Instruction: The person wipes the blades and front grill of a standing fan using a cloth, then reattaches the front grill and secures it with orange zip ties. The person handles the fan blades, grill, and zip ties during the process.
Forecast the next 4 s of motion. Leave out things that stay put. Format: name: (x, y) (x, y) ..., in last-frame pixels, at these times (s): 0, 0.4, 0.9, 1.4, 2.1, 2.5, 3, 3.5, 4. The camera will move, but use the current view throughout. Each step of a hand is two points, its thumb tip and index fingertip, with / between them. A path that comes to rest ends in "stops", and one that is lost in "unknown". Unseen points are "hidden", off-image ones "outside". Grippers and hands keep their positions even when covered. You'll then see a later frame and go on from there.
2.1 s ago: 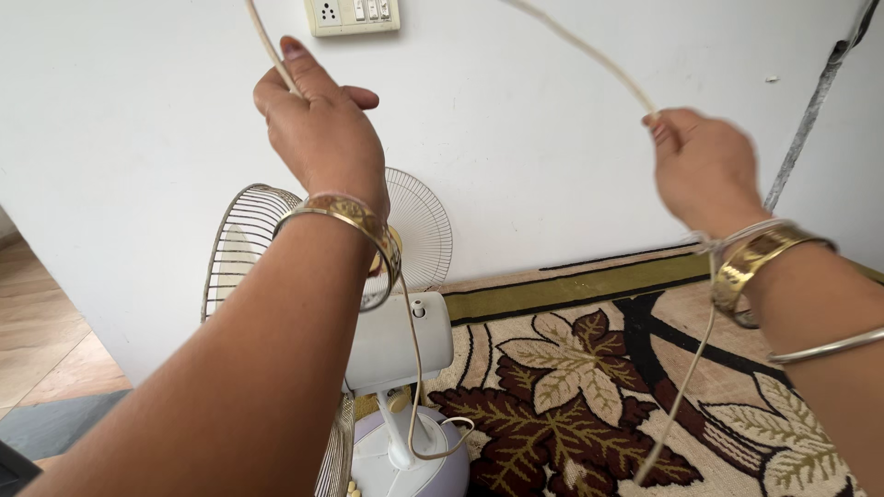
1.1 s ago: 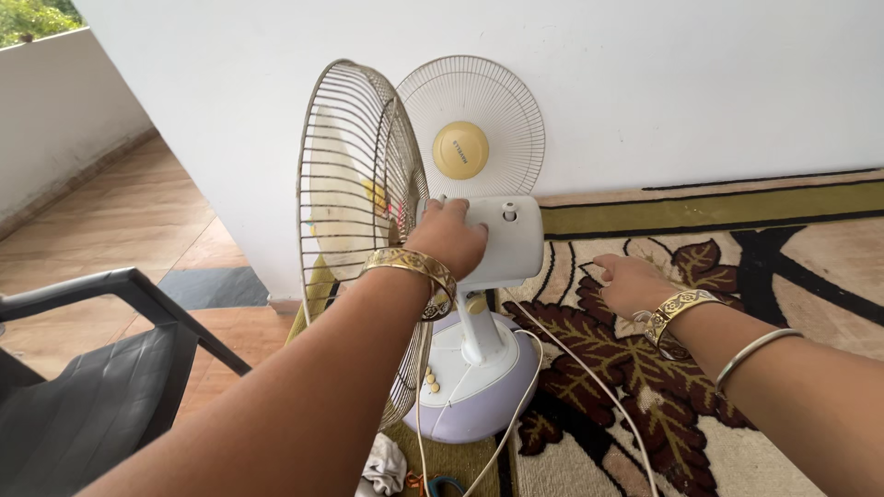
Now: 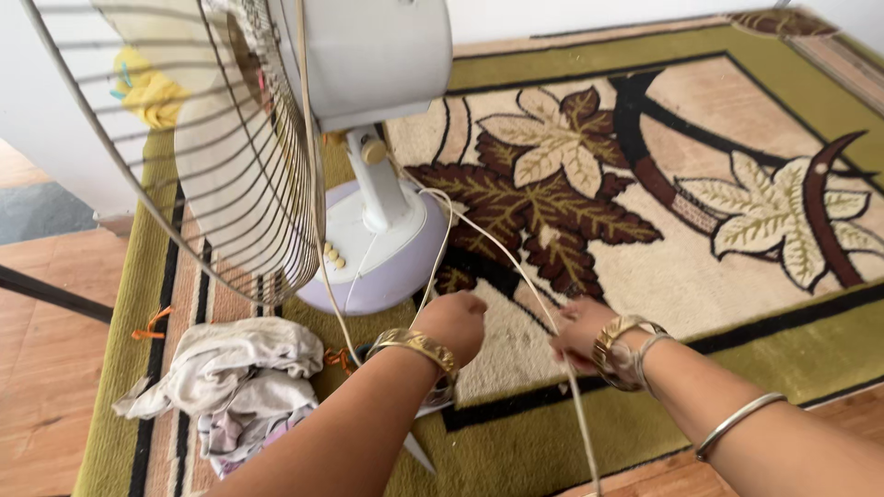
white power cord: (532, 287) (525, 205) (352, 308) (367, 231) stops
dirty white cloth: (238, 367) (238, 367) (238, 367) (238, 367) (238, 367) (238, 367) (238, 367) (224, 250) (105, 88)
left hand: (476, 313)/(483, 309) (381, 316)/(383, 313) (217, 393)/(226, 390) outside outside outside outside/(1, 77) (110, 111)/(153, 114) (96, 52)/(155, 41)
right hand: (557, 341)/(559, 319) (483, 250)/(485, 244) (340, 344)/(350, 328) (181, 317)/(200, 300) outside (15, 210)/(95, 236) (247, 255)/(267, 274) (216, 232)/(212, 241) (57, 1)/(83, 4)

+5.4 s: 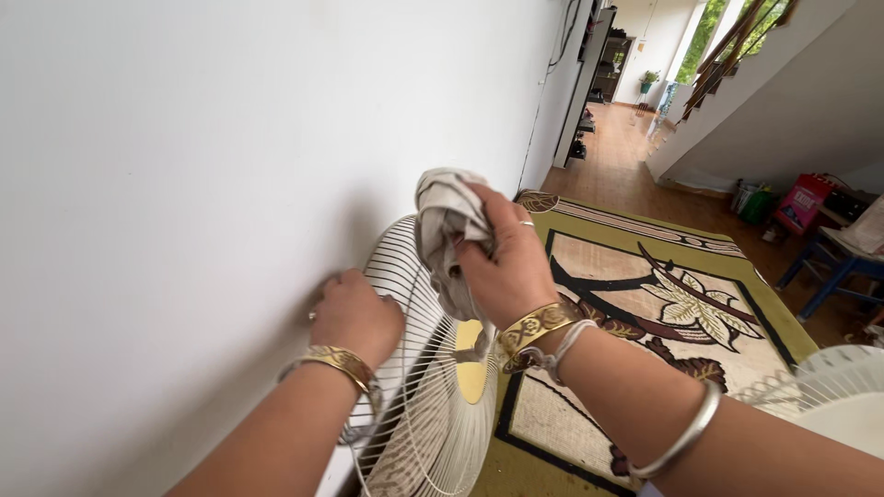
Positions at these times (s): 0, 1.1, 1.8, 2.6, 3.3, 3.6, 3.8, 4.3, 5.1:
front fan grill with yellow center cap: (463, 359) (481, 370) (469, 387) (443, 373) (462, 381) (499, 392) (507, 394) (527, 401) (406, 427)
dirty white cloth: (450, 228) (498, 313) (496, 282) (485, 351) (515, 332) (581, 303) (611, 278) (576, 257) (507, 318)
left hand: (387, 299)/(353, 284) (447, 297)/(408, 268) (446, 281)/(419, 236) (431, 300)/(400, 247) (491, 237)/(473, 243) (473, 180)/(557, 247) (514, 133)/(593, 217) (520, 273)/(517, 254) (408, 295)/(412, 301)
right hand: (464, 243)/(463, 185) (503, 346)/(507, 306) (508, 308)/(507, 265) (484, 341)/(499, 327) (510, 311)/(529, 315) (527, 283)/(584, 282) (566, 260)/(610, 242) (594, 285)/(580, 234) (510, 361)/(521, 311)

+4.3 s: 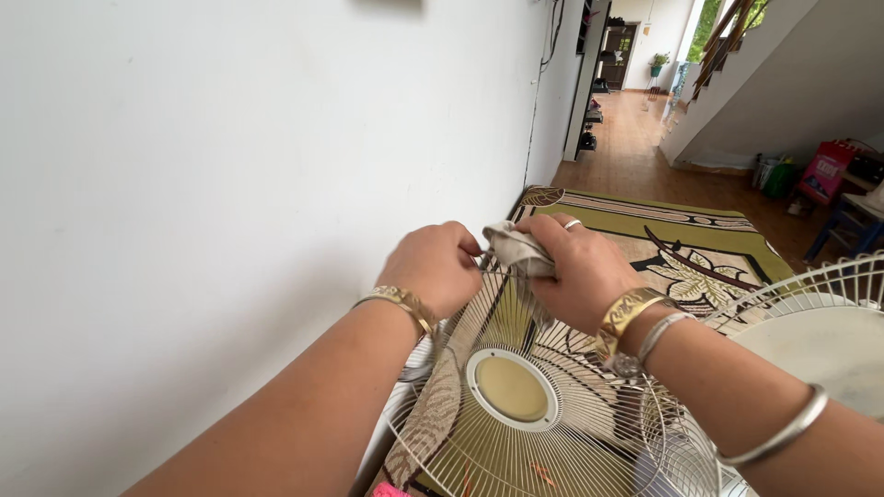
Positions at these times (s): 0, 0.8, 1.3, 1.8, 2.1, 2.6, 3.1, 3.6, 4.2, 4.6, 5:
front fan grill with yellow center cap: (511, 389) (379, 433) (403, 424) (416, 411) (411, 433) (424, 429) (442, 419) (486, 494) outside outside outside
dirty white cloth: (518, 254) (475, 305) (456, 318) (431, 432) (459, 376) (440, 397) outside outside stops
left hand: (473, 272)/(474, 256) (375, 300)/(381, 305) (436, 297)/(446, 301) (455, 284)/(443, 279) (469, 291)/(435, 313) (479, 331)/(433, 305) (480, 312)/(431, 303) (517, 313)/(487, 277) (456, 358)/(444, 346) (522, 289)/(462, 283) (766, 351)/(660, 373)
right hand: (537, 277)/(522, 234) (464, 349)/(473, 306) (459, 291)/(461, 287) (433, 453)/(433, 409) (422, 394)/(429, 340) (431, 421)/(430, 362) (562, 484)/(556, 453) (602, 433)/(543, 463) (828, 487)/(781, 492) outside outside

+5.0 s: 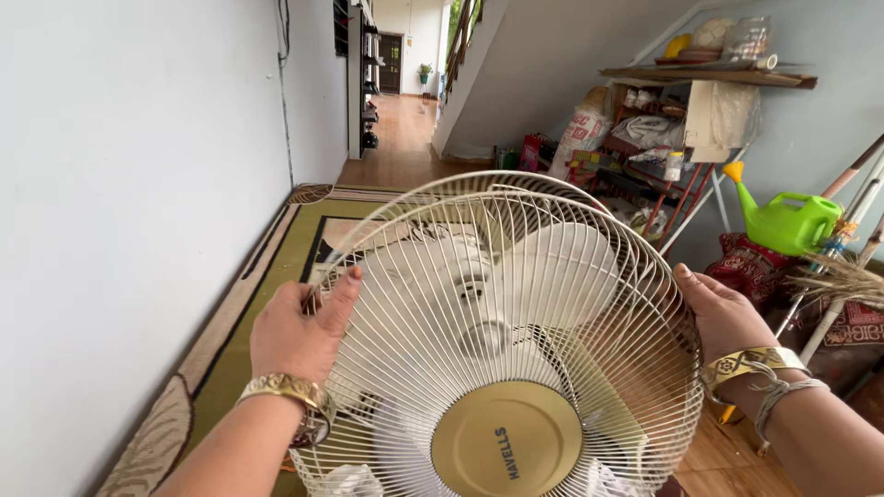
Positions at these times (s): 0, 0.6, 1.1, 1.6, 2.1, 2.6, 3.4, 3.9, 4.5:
front fan grill with yellow center cap: (506, 436) (529, 448) (528, 359) (514, 353) (501, 364) (506, 361) (502, 365) (502, 376) (391, 472)
left hand: (364, 279)/(322, 319) (392, 349)/(369, 367) (379, 260)/(338, 274) (380, 235)/(325, 248) (395, 256)/(325, 265) (393, 256)/(324, 265) (408, 251)/(339, 265) (396, 225)/(346, 264) (330, 273)/(276, 333)
right hand: (686, 269)/(666, 280) (671, 329)/(664, 347) (709, 249)/(667, 270) (690, 248)/(650, 285) (666, 264)/(638, 293) (641, 209)/(633, 205) (578, 184)/(567, 163) (581, 187)/(563, 178) (508, 298)/(490, 297)

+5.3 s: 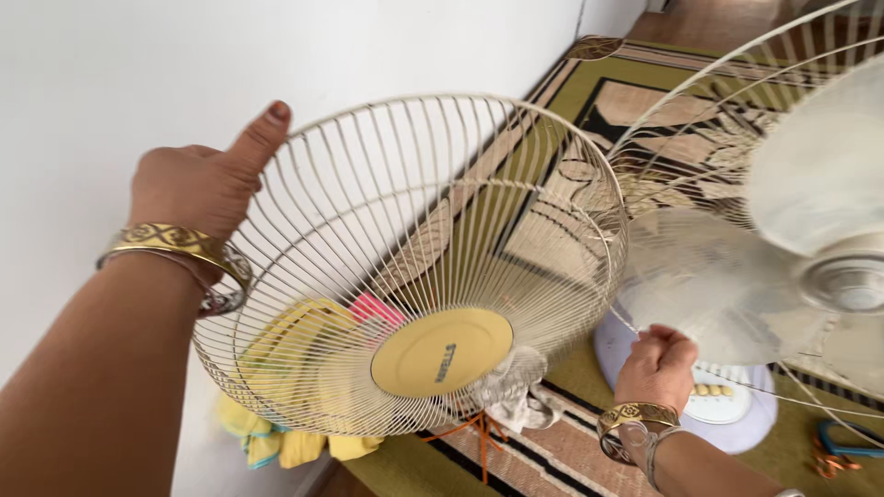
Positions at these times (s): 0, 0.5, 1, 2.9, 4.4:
front fan grill with yellow center cap: (442, 349) (410, 307) (445, 332) (266, 267) (854, 311)
dirty white cloth: (514, 391) (502, 356) (636, 328) (611, 401) (611, 401)
translucent white fan blades: (843, 280) (843, 280) (843, 280) (793, 234) (870, 260)
left hand: (287, 113)/(243, 200) (207, 108)/(190, 206) (336, 137)/(303, 229) outside outside/(783, 10)
right hand: (656, 342)/(654, 334) (507, 364)/(510, 344) (664, 213)/(676, 206) (721, 187)/(746, 141) outside

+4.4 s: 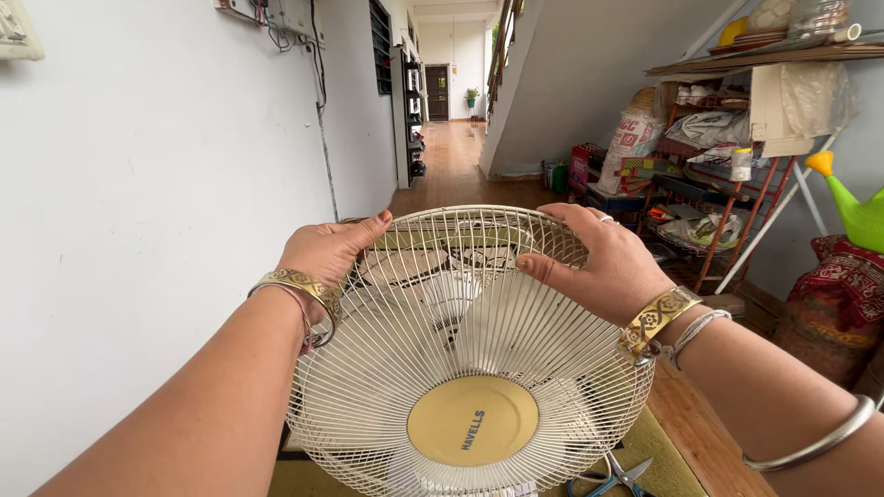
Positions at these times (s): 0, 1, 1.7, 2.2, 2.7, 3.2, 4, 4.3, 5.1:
front fan grill with yellow center cap: (472, 418) (459, 420) (414, 451) outside outside outside (431, 444) (458, 433) (462, 423)
orange zip tie: hidden hidden hidden hidden outside outside outside outside (584, 495)
left hand: (392, 216)/(379, 243) (402, 217)/(379, 247) (339, 253)/(329, 281) (185, 344)/(179, 373) (14, 418)/(5, 437) outside (316, 228)/(310, 287) (389, 225)/(365, 272) (417, 257)/(390, 308)
right hand: (521, 268)/(546, 210) (519, 221)/(514, 217) (405, 414)/(391, 422) outside outside outside (587, 452)/(572, 449) outside outside

